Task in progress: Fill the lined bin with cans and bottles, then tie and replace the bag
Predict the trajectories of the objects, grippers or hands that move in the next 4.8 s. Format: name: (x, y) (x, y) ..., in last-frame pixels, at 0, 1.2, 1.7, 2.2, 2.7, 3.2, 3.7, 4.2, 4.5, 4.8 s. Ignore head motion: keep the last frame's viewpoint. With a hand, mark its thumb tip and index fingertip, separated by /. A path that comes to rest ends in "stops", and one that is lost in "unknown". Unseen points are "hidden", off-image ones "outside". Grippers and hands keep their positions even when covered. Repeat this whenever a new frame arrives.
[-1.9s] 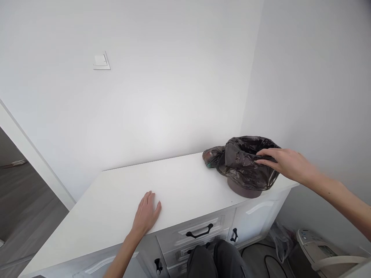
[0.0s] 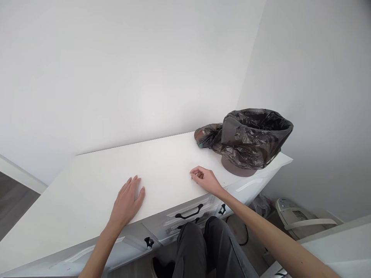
translucent black trash bag: (208, 137) hidden (204, 140) (184, 150) (168, 162) (166, 165) (156, 175) (160, 173) (153, 177) (151, 179)
left hand: (144, 190)/(142, 180) (146, 191)/(144, 182) (146, 191)/(144, 181) (147, 191)/(145, 180) (145, 192)/(144, 182) (148, 200)/(148, 186) (164, 192)/(161, 177) (172, 186)/(171, 173) (160, 189)/(159, 180) (154, 190)/(151, 183)

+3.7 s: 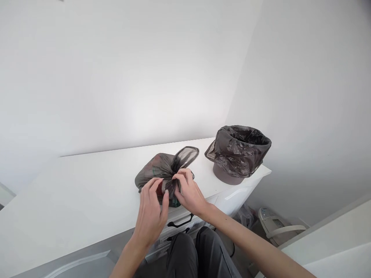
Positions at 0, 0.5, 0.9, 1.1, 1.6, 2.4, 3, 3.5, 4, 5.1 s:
translucent black trash bag: (161, 176) (163, 175) (157, 179) (155, 180) (144, 178) (148, 181) (148, 200) (143, 192) (139, 215) (134, 235)
left hand: (166, 193)/(164, 179) (171, 190)/(171, 177) (160, 192)/(159, 183) (155, 192)/(152, 185) (133, 178)/(133, 175) (128, 170)/(130, 170) (145, 186)/(150, 186) (99, 175)/(102, 176) unknown
right hand: (180, 187)/(173, 179) (183, 185)/(179, 175) (172, 190)/(168, 182) (164, 194)/(162, 184) (159, 183)/(159, 183) (163, 166)/(169, 170) (168, 196)/(163, 189) (199, 173)/(200, 173) (181, 267)/(162, 276) (172, 196)/(171, 176)

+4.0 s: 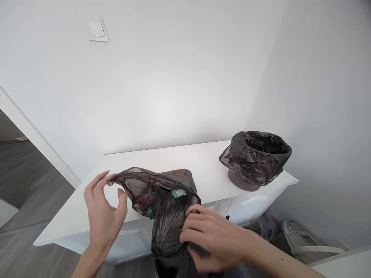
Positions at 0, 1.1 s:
translucent black trash bag: (165, 202) (163, 214)
right hand: (192, 242)/(179, 245) (187, 193)/(187, 176)

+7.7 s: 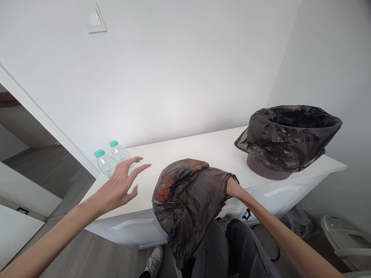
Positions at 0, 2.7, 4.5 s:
orange soda can: hidden (158, 194) (168, 187)
left hand: (135, 184)/(150, 168) (165, 193)/(161, 185) (171, 196)/(165, 203)

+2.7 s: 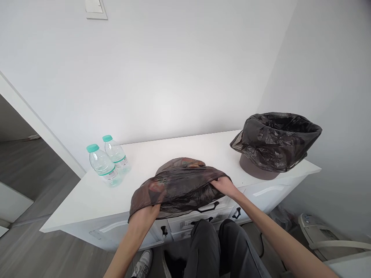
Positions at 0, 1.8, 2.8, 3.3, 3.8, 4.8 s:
translucent black trash bag: (180, 189) (185, 190) (186, 184) (184, 192) (177, 168) (193, 161)
orange soda can: (155, 192) (166, 185) (108, 198) (73, 216) (61, 217) (86, 196)
orange soda can: hidden (190, 172) (205, 172) (214, 172) (219, 150) (210, 185)
left hand: (163, 190)/(158, 183) (169, 194)/(161, 202) (108, 208)/(111, 192) (58, 218)/(76, 205) (64, 218)/(42, 214) (91, 190)/(70, 183)
right hand: (209, 178)/(206, 179) (193, 178)/(192, 173) (210, 169)/(209, 166) (209, 175)/(210, 171) (215, 156)/(213, 152) (216, 195)/(214, 180)

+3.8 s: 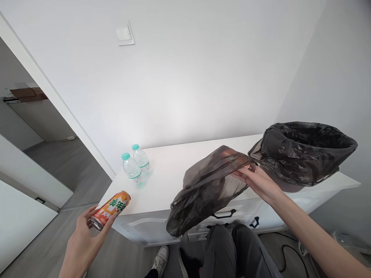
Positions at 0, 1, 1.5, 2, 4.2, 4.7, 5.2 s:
translucent black trash bag: (208, 185) (221, 180) (221, 180) (221, 180) (249, 235) (219, 231) (216, 235)
orange soda can: (111, 211) (124, 195) (127, 190) (131, 185) stops
orange soda can: (239, 163) (230, 196) (204, 205) (187, 210) (119, 199) stops
left hand: (113, 211)/(96, 206) (127, 190)/(111, 182) unknown
right hand: (234, 167)/(232, 162) (235, 203)/(233, 188) (215, 212)/(212, 191) (197, 222)/(195, 195) unknown

